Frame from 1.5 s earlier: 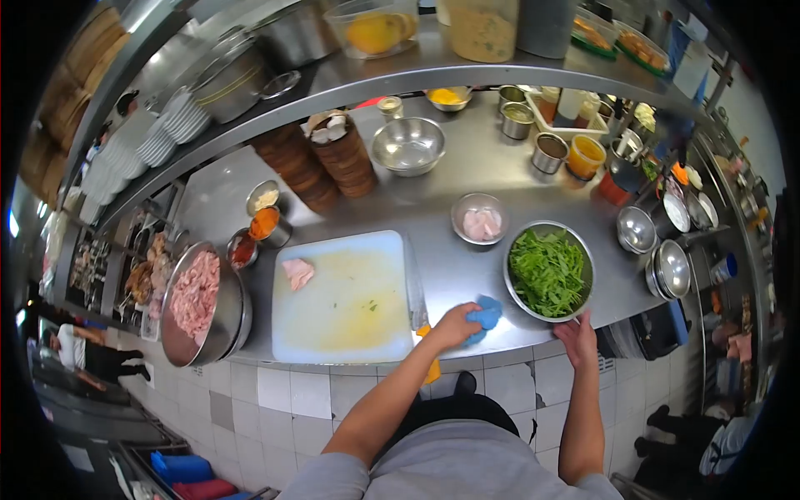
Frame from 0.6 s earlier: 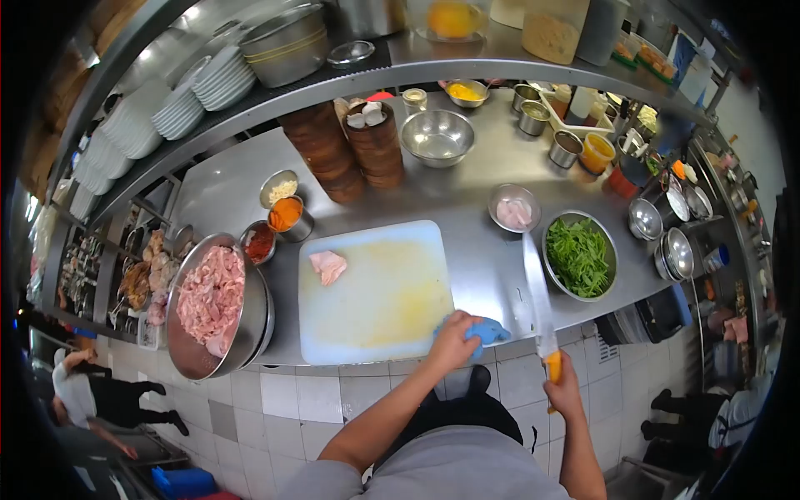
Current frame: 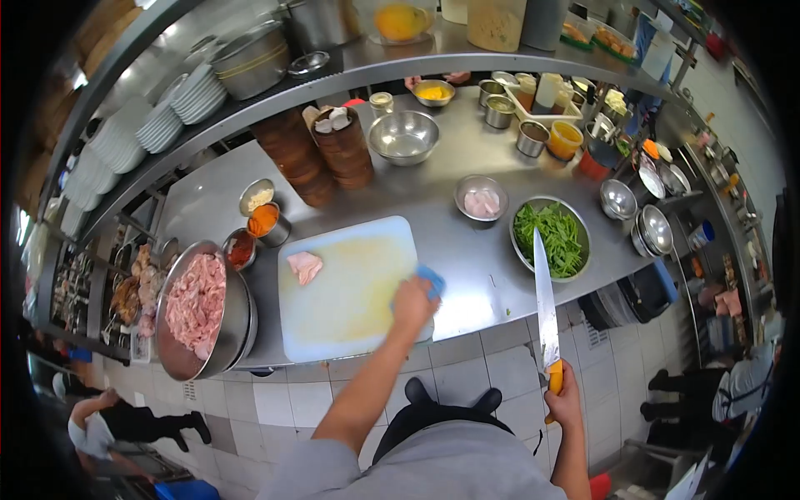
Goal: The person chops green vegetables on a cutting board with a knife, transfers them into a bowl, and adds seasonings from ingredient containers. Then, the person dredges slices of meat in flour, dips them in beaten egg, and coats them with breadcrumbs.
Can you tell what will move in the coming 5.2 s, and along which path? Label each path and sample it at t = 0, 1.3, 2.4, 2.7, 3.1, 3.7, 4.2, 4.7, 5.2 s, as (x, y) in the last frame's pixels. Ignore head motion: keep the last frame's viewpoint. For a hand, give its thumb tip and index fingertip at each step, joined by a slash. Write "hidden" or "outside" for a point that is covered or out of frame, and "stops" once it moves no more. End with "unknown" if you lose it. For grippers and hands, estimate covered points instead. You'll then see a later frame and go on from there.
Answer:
blue cleaning cloth: (428, 285) (553, 353) (462, 321) (459, 267) (452, 367) (445, 354) (592, 343) (659, 287) hidden
long knife with a yellow-orange handle: (548, 322) (632, 344) (616, 329) (583, 318) (509, 307) (439, 289) stops
left hand: (436, 297)/(429, 284) (551, 350)/(549, 341) (470, 323)/(466, 310) (462, 269)/(454, 249) (446, 368)/(445, 355) (440, 345)/(431, 332) (571, 319)/(571, 318) (659, 276)/(657, 283) (680, 263)/(675, 265)
right hand: (552, 389)/(557, 357) (624, 402)/(631, 378) (653, 354)/(655, 341) (613, 365)/(617, 352) (533, 348)/(535, 337) (473, 323)/(469, 298) (601, 334)/(598, 327) (662, 283)/(666, 285) (670, 271)/(664, 268)

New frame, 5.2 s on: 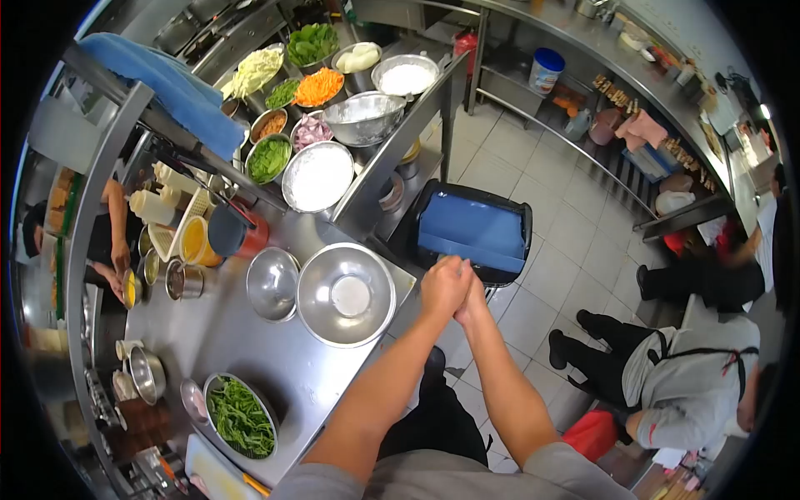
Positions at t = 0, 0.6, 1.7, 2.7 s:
blue cleaning cloth: hidden hidden (239, 484) (228, 468)
left hand: (468, 258)/(458, 268) (469, 258)/(462, 261) (242, 489)/(226, 478) (247, 452)/(242, 447)
right hand: (466, 261)/(451, 266) (464, 242)/(449, 252) (261, 475)/(264, 467) (368, 427)/(363, 409)

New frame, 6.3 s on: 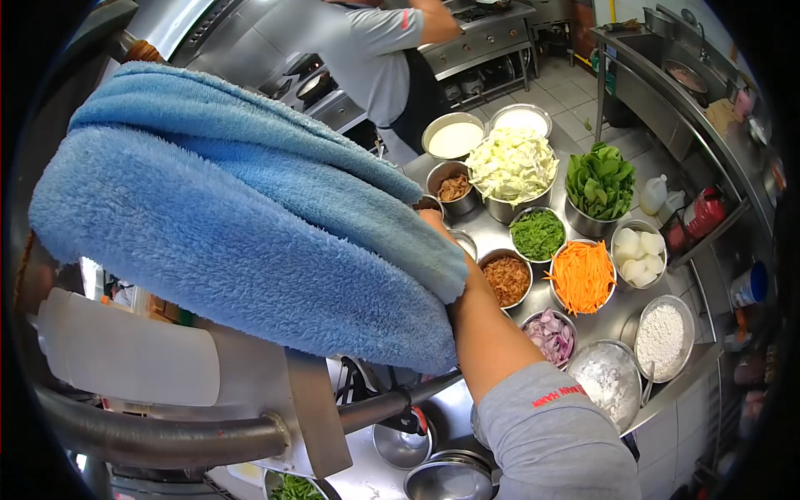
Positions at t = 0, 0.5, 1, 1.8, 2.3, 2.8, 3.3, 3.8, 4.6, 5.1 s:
steel colander of chopped greens: hidden hidden (325, 489) outside outside outside outside outside (192, 482) (175, 454)
pinch of brown seasoning bits: hidden hidden (458, 212) outside outside outside outside outside (192, 481) (175, 453)

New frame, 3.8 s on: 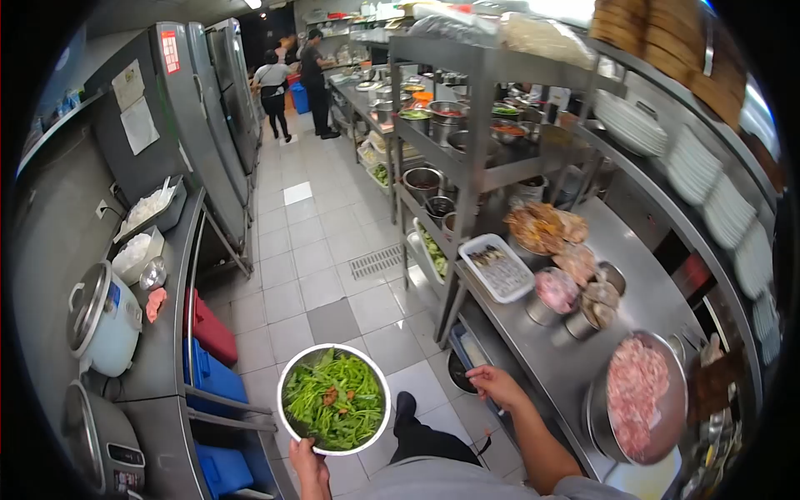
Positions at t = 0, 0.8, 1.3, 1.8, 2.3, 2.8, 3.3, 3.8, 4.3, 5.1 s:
steel colander of chopped greens: (334, 399) (306, 234) (342, 172) (383, 166) (410, 152) (408, 157) (407, 154) (409, 155) (409, 156) (433, 157)
pinch of brown seasoning bits: (334, 397) (306, 232) (344, 171) (385, 166) (412, 152) (409, 157) (408, 154) (410, 155) (410, 156) (435, 157)
left hand: (311, 437)/(304, 426) (285, 250)/(285, 247) (320, 179)/(321, 177) (362, 166)/(363, 164) (393, 148)/(396, 147) (392, 149)/(397, 149) (392, 146)/(396, 146) (393, 147)/(397, 147) (393, 148)/(397, 148) (419, 153)/(421, 152)
right hand: (472, 378)/(468, 374) (426, 189)/(430, 183) (449, 182)/(458, 182) (401, 191)/(402, 196) (403, 153)/(407, 158) (479, 185)/(486, 187) (496, 199)/(500, 202) (493, 201)/(497, 205) (486, 202)/(489, 207) (434, 143)/(437, 144)

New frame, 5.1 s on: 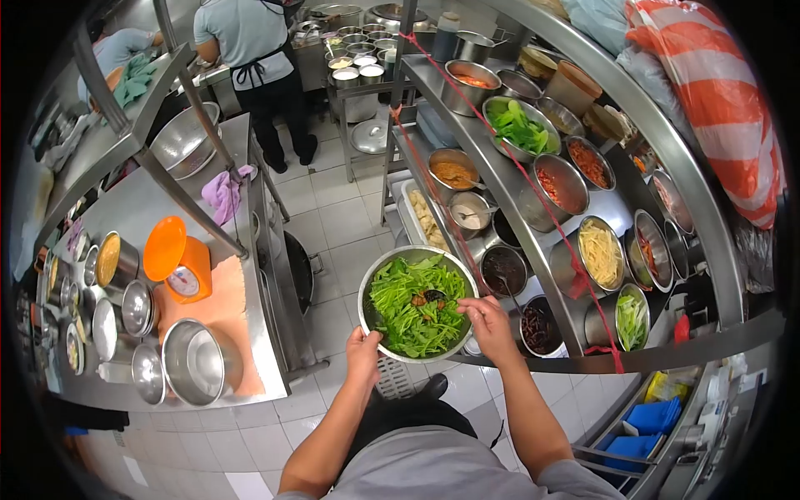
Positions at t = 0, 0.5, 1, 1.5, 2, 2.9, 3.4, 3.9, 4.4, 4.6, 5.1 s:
steel colander of chopped greens: (418, 304) (422, 301) (402, 327) (411, 391) (537, 431) (670, 344) (696, 289) (703, 243) (696, 213) (693, 199) (686, 181)
small steel bowl of raw meat slices: hidden hidden hidden hidden hidden (663, 173) (663, 173) (663, 173) (670, 173) (676, 176) (689, 176)
pinch of brown seasoning bits: (420, 300) (423, 298) (403, 325) (413, 391) (543, 432) (674, 343) (699, 288) (706, 242) (698, 212) (695, 198) (689, 179)
small metal spoon: (449, 300) (465, 285) hidden hidden hidden hidden hidden hidden hidden hidden hidden
left hand: (379, 331)/(378, 328) (382, 330)/(381, 324) (364, 356)/(362, 351) (374, 412)/(374, 410) (514, 438)/(515, 433) (661, 333)/(660, 333) (686, 284)/(685, 284) (692, 223)/(690, 223) (660, 170)/(656, 163) (662, 174)/(658, 168) (655, 153)/(652, 154)
right hand: (475, 303)/(468, 294) (503, 294)/(492, 286) (524, 245)/(521, 240) (479, 419)/(473, 414) (599, 455)/(599, 449) (634, 424)/(633, 426) (700, 306)/(698, 308) (706, 260)/(705, 260) (700, 226)/(699, 225) (697, 211)/(696, 209) (692, 191)/(691, 189)

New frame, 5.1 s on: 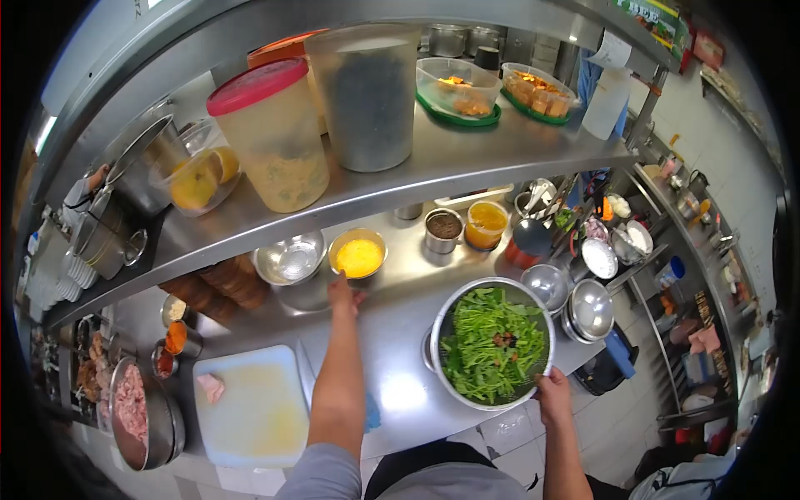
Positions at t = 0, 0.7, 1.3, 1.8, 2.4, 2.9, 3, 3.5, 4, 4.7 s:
steel colander of chopped greens: (492, 344) (384, 245) (371, 231) stops
small steel bowl of raw meat slices: (429, 351) (429, 351) (429, 351) (492, 365) (602, 429) (668, 440) (690, 423) (717, 345) (719, 293) (706, 248)
steel bowl of beaten egg: (358, 254) (381, 320) (385, 340) (420, 318) (465, 297) stops
pinch of brown seasoning bits: (501, 340) (390, 235) (371, 226) hidden hidden hidden hidden hidden hidden hidden
left hand: (345, 270)/(345, 275) (362, 335)/(357, 337) (366, 355)/(359, 355) (401, 331)/(395, 332) (510, 363)/(507, 362) (624, 431)/(621, 433) (642, 417)/(639, 418) (676, 361)/(676, 358) (688, 310)/(687, 307) (692, 265)/(692, 263)
right hand: (537, 373)/(533, 366) (420, 255)/(419, 255) (409, 276)/(412, 275) (495, 367)/(497, 362) (579, 442)/(579, 434) (641, 456)/(639, 452) (655, 441)/(655, 438) (699, 367)/(702, 356) (725, 304)/(726, 300) (692, 261)/(686, 252)

